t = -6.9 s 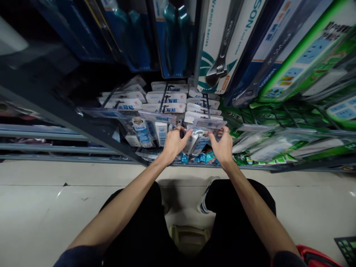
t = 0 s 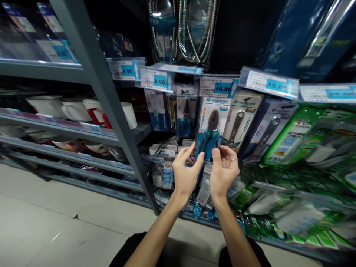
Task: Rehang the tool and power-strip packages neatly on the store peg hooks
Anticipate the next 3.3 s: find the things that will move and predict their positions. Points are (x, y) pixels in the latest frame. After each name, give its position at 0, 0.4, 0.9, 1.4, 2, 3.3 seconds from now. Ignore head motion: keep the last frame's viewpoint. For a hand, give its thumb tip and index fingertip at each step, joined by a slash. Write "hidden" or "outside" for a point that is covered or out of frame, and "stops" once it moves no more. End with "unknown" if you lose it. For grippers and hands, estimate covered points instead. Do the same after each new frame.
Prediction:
right hand: (216, 149)/(221, 147) (215, 151)/(219, 146) (216, 153)/(220, 147) (217, 150)/(221, 146) (220, 150)/(225, 146) (211, 152)/(215, 142)

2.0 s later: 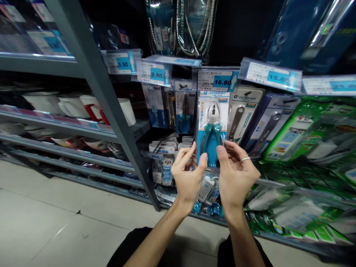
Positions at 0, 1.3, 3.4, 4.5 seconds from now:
teal-handled long-nose pliers package: (185, 110) (185, 110) hidden (177, 114)
left hand: (205, 154)/(197, 141) (199, 147)/(193, 137) unknown
right hand: (220, 146)/(225, 141) (210, 148)/(215, 138) (211, 172)/(208, 165) (203, 173)/(201, 166)

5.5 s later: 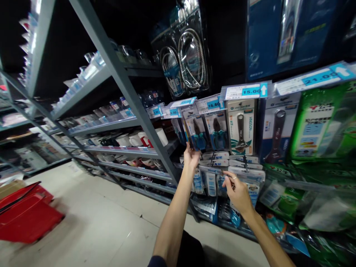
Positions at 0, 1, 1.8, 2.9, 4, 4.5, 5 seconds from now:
green power strip package: hidden hidden hidden (277, 195) (277, 195) (276, 194) (283, 203)
left hand: (188, 142)/(192, 139) (180, 138)/(186, 137) (175, 147)/(178, 142) (198, 190)/(203, 190) (214, 199)/(218, 198) (218, 199)/(223, 199) (222, 203)/(226, 202)
right hand: (226, 179)/(223, 172) (224, 180)/(220, 173) (224, 180)/(220, 174) (234, 240)/(233, 233) (291, 185)/(299, 190) (292, 184)/(287, 173) (297, 181)/(295, 167)

